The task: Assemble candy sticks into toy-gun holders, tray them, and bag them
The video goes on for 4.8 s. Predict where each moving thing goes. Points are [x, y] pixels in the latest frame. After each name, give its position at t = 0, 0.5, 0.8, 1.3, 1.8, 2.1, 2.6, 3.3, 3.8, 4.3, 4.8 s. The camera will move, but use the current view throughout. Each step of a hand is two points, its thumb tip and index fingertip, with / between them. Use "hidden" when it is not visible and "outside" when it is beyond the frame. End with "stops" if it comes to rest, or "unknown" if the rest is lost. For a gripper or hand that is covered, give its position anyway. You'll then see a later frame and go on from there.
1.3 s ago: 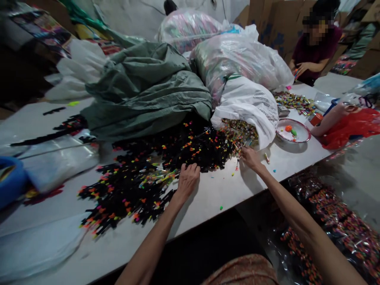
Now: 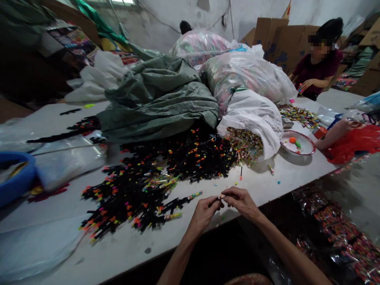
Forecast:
black toy-gun holder: [215, 204] [216, 212] [215, 212] hidden hidden hidden hidden hidden hidden hidden hidden
small candy stick: [223, 196] [225, 206] [226, 204] hidden hidden hidden hidden hidden hidden hidden hidden
black toy-gun holder: hidden hidden hidden hidden hidden hidden [196, 193] [193, 198] [191, 202] [172, 203] [186, 199]
small candy stick: [271, 169] [271, 169] [271, 169] [266, 170] [228, 200] [233, 191] [210, 203] [207, 209] [205, 208] [186, 202] [197, 196]
left hand: [222, 201]/[225, 206] [223, 210]/[224, 217] [215, 212]/[217, 213] [199, 184]/[201, 177] [200, 182]/[205, 175] [202, 182]/[205, 180] [204, 188]/[199, 185] unknown
right hand: [224, 199]/[220, 197] [227, 208]/[222, 208] [233, 203]/[229, 197] [262, 174]/[262, 173] [228, 190]/[231, 195] [229, 192]/[231, 190] [212, 206]/[209, 203] [212, 211]/[206, 211] [208, 218]/[202, 217] [193, 210]/[187, 204] [240, 165]/[237, 162]

